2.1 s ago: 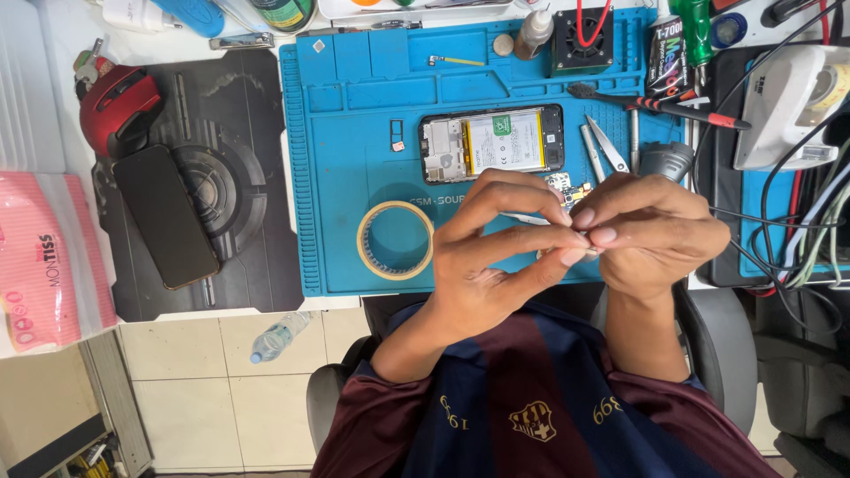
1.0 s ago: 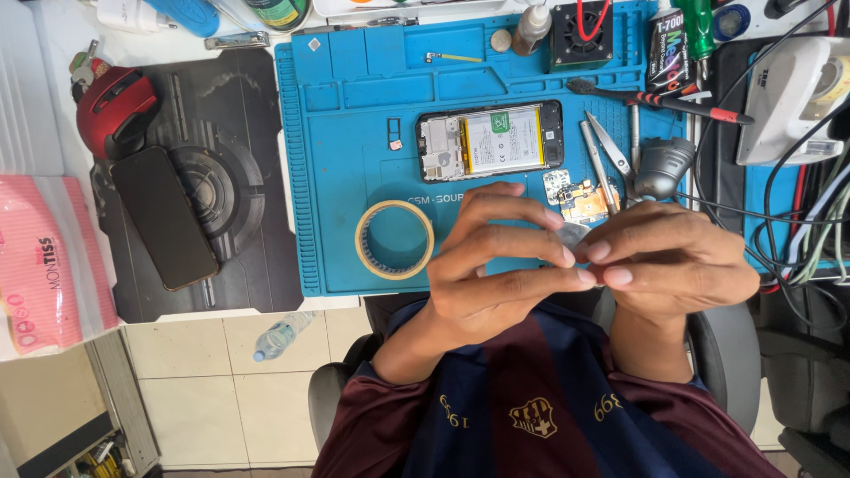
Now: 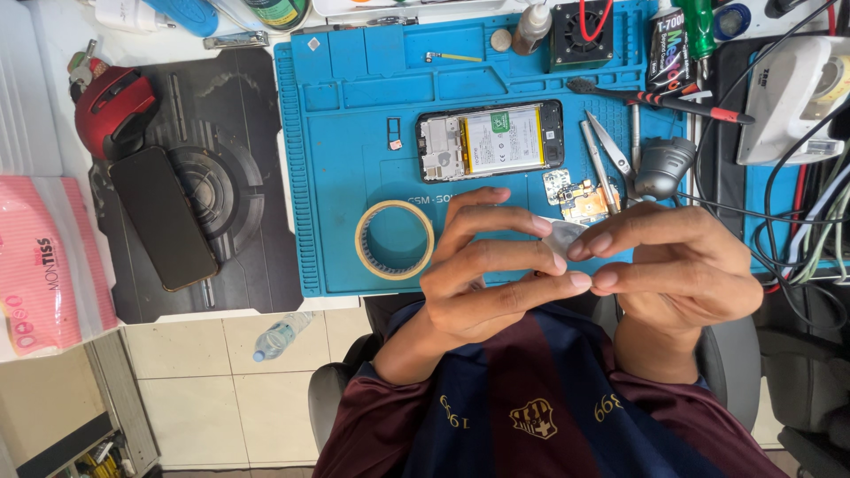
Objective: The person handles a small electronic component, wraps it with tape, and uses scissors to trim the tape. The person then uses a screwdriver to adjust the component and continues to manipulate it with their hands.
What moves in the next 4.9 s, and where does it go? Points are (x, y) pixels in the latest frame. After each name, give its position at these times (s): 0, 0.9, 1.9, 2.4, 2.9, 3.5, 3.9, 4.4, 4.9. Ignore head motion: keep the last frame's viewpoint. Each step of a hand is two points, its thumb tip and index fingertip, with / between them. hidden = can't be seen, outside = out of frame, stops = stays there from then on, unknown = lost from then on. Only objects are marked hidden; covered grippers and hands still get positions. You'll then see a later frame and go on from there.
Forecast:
left hand: (574, 282)/(583, 285) (573, 287)/(586, 290) (573, 259)/(565, 252) (571, 252)/(570, 246) (574, 255)/(574, 244) (576, 251)/(573, 235) (569, 237)/(565, 222) (564, 232)/(561, 215) (581, 262)/(565, 234)
right hand: (589, 281)/(603, 263) (590, 289)/(601, 270) (579, 240)/(594, 230) (579, 238)/(591, 226) (587, 230)/(595, 226) (588, 237)/(589, 227) (582, 224)/(584, 217) (573, 221)/(592, 203) (587, 250)/(598, 242)

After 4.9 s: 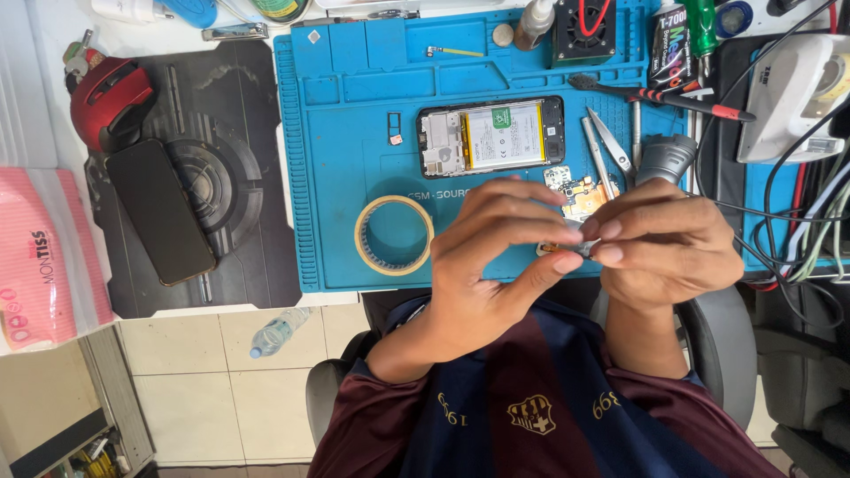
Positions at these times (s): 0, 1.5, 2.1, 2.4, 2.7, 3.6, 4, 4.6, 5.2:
tiny black and gold flex cable: (579, 247) (571, 243) (566, 218) (565, 215) (565, 214) (564, 208) (558, 202) (557, 200) (546, 196)
left hand: (585, 261)/(570, 232) (586, 257)/(563, 225) (576, 226)/(556, 217) (575, 223)/(555, 214) (576, 223)/(556, 213) (572, 221)/(556, 209) (565, 213)/(547, 206) (565, 210)/(548, 206) (550, 200)/(538, 199)
right hand: (591, 248)/(602, 240) (586, 238)/(590, 238) (583, 225)/(582, 225) (577, 223)/(576, 221) (580, 223)/(576, 224) (574, 228)/(575, 219) (582, 218)/(578, 200) (574, 216)/(566, 217) (563, 212)/(562, 211)

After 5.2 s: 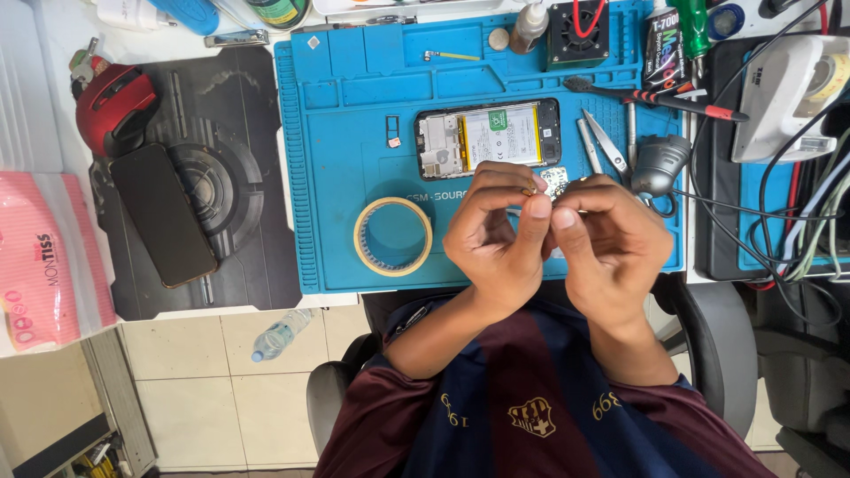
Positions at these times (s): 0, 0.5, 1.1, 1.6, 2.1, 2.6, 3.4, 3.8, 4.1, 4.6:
tiny black and gold flex cable: (542, 195) (550, 198) (549, 191) (545, 190) (538, 188) (529, 181) (514, 168) (503, 186) (487, 212) (477, 215)
left hand: (545, 199)/(534, 198) (539, 203)/(536, 206) (559, 202)/(551, 194) (552, 205)/(548, 198) (545, 204)/(540, 199) (528, 203)/(524, 201) (524, 186)/(523, 181) (515, 203)/(515, 188) (441, 270)/(434, 234) (464, 230)/(463, 217)
right hand: (559, 210)/(558, 210) (565, 205)/(569, 191) (573, 194)/(573, 194) (571, 195)/(572, 190) (558, 196)/(564, 186) (555, 186)/(558, 178) (537, 187)/(543, 174) (523, 199)/(525, 191) (506, 226)/(507, 216) (498, 225)/(499, 216)

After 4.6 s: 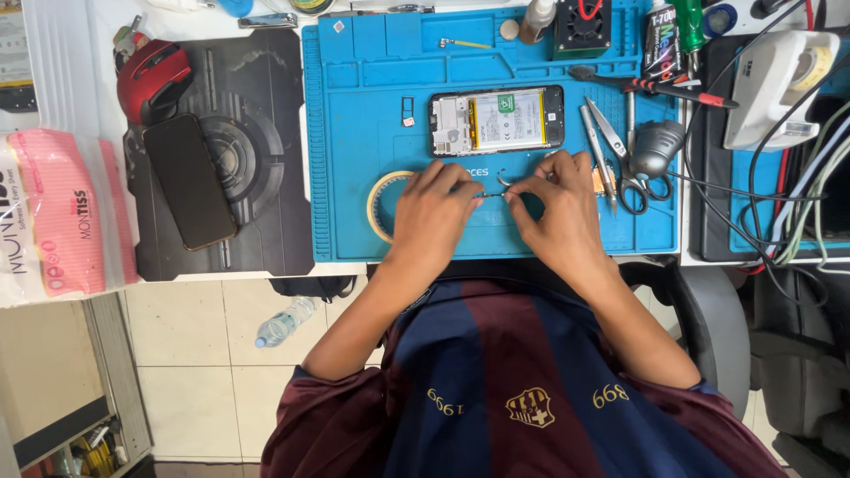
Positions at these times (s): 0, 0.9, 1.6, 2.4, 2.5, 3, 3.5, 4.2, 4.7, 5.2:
silver precision knife: (598, 157) (598, 157) (598, 157) (596, 156) (605, 158) (698, 115) (686, 89) (668, 88) (665, 76) (669, 71)
small perforated metal shield plate: (564, 155) (564, 155) (564, 155) (562, 136) (562, 133) (560, 120) (560, 101) (548, 97) (555, 100) (558, 98)
tiny black and gold flex cable: (491, 195) (503, 193) (504, 178) stops
left hand: (481, 202)/(481, 190) (485, 211)/(489, 187) (488, 202)/(491, 186) (557, 168)/(569, 148) (562, 175)/(567, 153) (554, 117)/(554, 110) (538, 100)/(541, 85) (538, 106)/(536, 86) (540, 110)/(540, 91) (540, 114)/(532, 105)
right hand: (512, 201)/(513, 192) (521, 200)/(524, 194) (598, 177)/(607, 165) (595, 200)/(603, 178) (600, 198)/(604, 177) (651, 136)/(673, 116) (626, 98)/(647, 92) (618, 96)/(641, 89) (617, 91)/(637, 85) (621, 90)/(639, 81)

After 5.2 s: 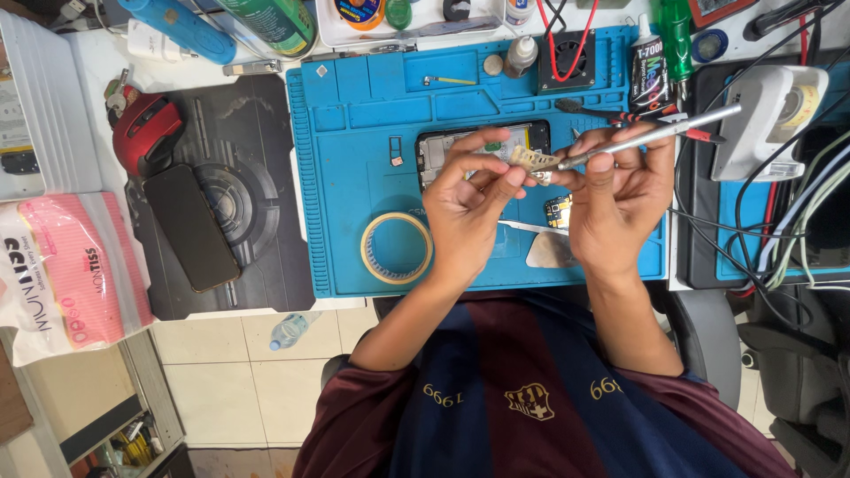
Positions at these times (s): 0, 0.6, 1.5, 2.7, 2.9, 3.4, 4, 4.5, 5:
silver precision knife: (644, 138) (655, 172) (651, 147) (615, 125) (608, 123) (598, 120) (590, 119) (625, 113) (605, 95)
small perforated metal shield plate: (534, 161) (536, 167) (542, 173) (545, 200) (543, 202) (542, 203) (540, 200) (544, 182) (569, 161)
left hand: (517, 176)/(508, 167) (527, 184)/(522, 162) (526, 188)/(527, 170) (530, 205)/(533, 196) (529, 204)/(530, 195) (529, 205)/(530, 199) (525, 203)/(528, 199) (495, 195)/(499, 189) (484, 200)/(488, 196)
right hand: (596, 155)/(615, 142) (595, 173)/(621, 166) (607, 169)/(625, 147) (593, 161)/(594, 138) (589, 159)/(587, 139) (584, 157)/(578, 135) (581, 154)/(573, 130) (592, 145)/(604, 122) (594, 129)/(609, 113)

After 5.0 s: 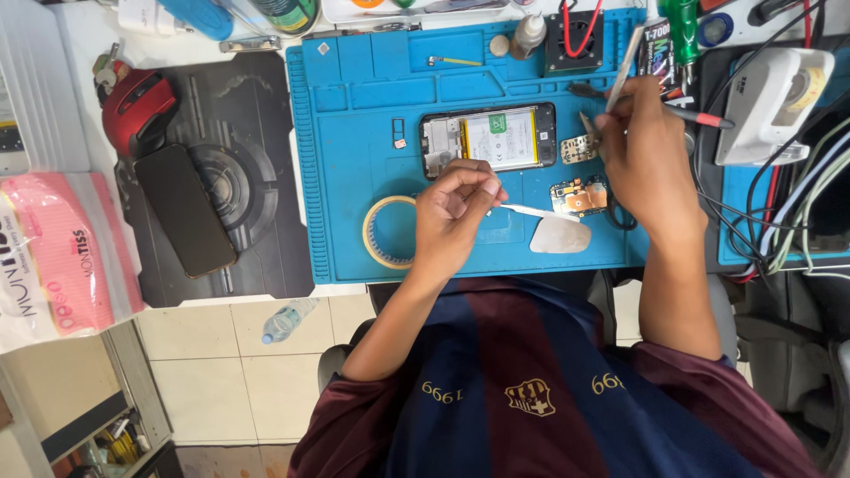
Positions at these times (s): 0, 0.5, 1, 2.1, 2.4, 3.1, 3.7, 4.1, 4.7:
silver precision knife: (618, 82) (597, 82) (565, 104) stops
thin white tape strip: (537, 211) (537, 211) (537, 211) (537, 211) (516, 210) hidden hidden (534, 224) (534, 224)
left hand: (493, 187)/(497, 183) (495, 189)/(497, 185) (499, 190)/(501, 188) (501, 203)/(502, 203) (490, 204)/(492, 200) (478, 203)/(480, 199) (420, 202)/(421, 192) (387, 195)/(376, 168) (340, 196)/(391, 167)
right hand: (605, 117)/(621, 101) (598, 122)/(606, 96) (580, 126)/(583, 107) (583, 235)/(591, 210) (522, 220)/(528, 201) (500, 201)/(498, 187) (447, 226)/(446, 201) (442, 218)/(427, 193) (437, 232)/(429, 224)

